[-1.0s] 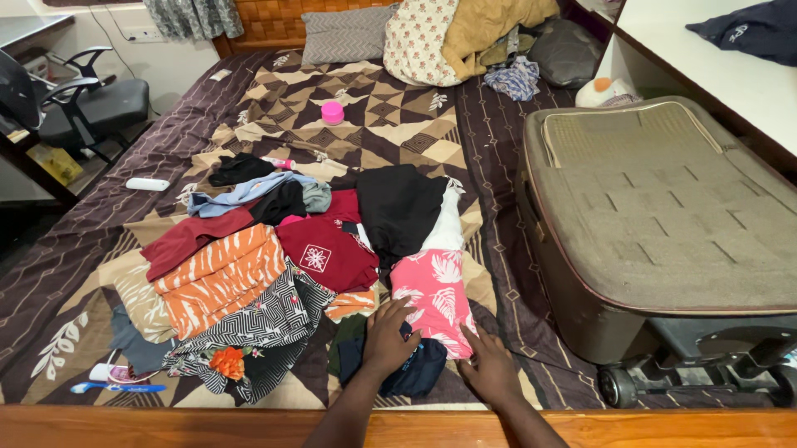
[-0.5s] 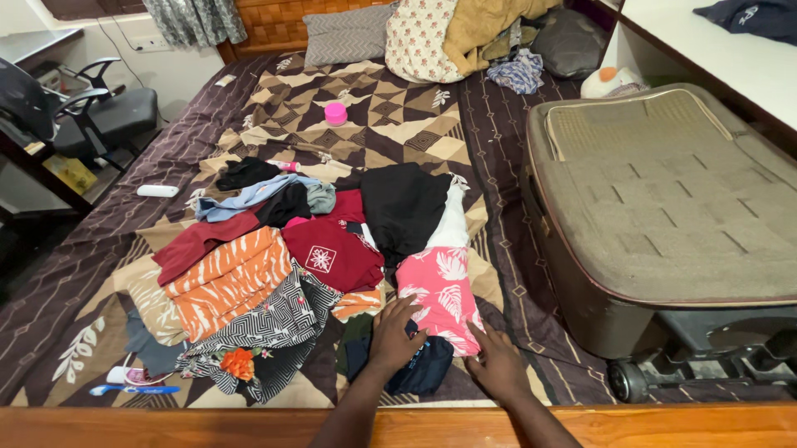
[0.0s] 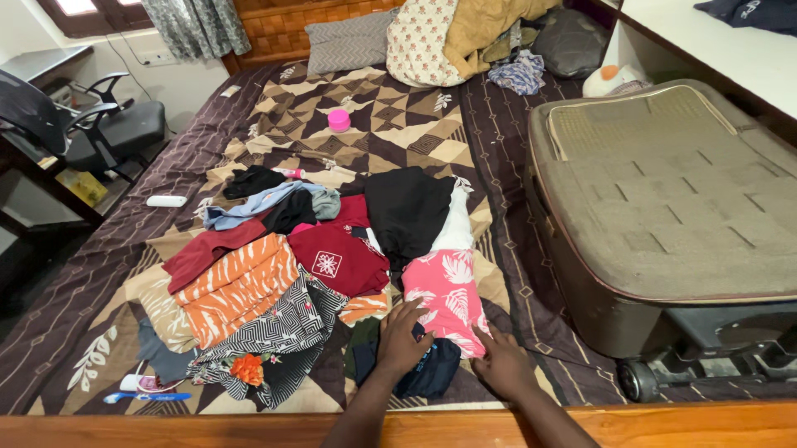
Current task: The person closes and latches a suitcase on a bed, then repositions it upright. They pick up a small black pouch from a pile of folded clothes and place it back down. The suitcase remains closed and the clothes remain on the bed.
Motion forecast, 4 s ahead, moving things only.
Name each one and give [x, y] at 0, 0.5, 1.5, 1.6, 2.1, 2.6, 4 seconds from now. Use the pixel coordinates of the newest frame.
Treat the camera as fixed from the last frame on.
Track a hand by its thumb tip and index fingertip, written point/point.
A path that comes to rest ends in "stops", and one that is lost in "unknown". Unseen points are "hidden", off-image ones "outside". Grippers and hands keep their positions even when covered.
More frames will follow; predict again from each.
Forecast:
left hand: [434, 336]/[428, 310] [436, 332]/[431, 308] [453, 332]/[434, 306] stops
right hand: [476, 362]/[475, 323] [613, 249]/[642, 223] [622, 265]/[632, 253] stops

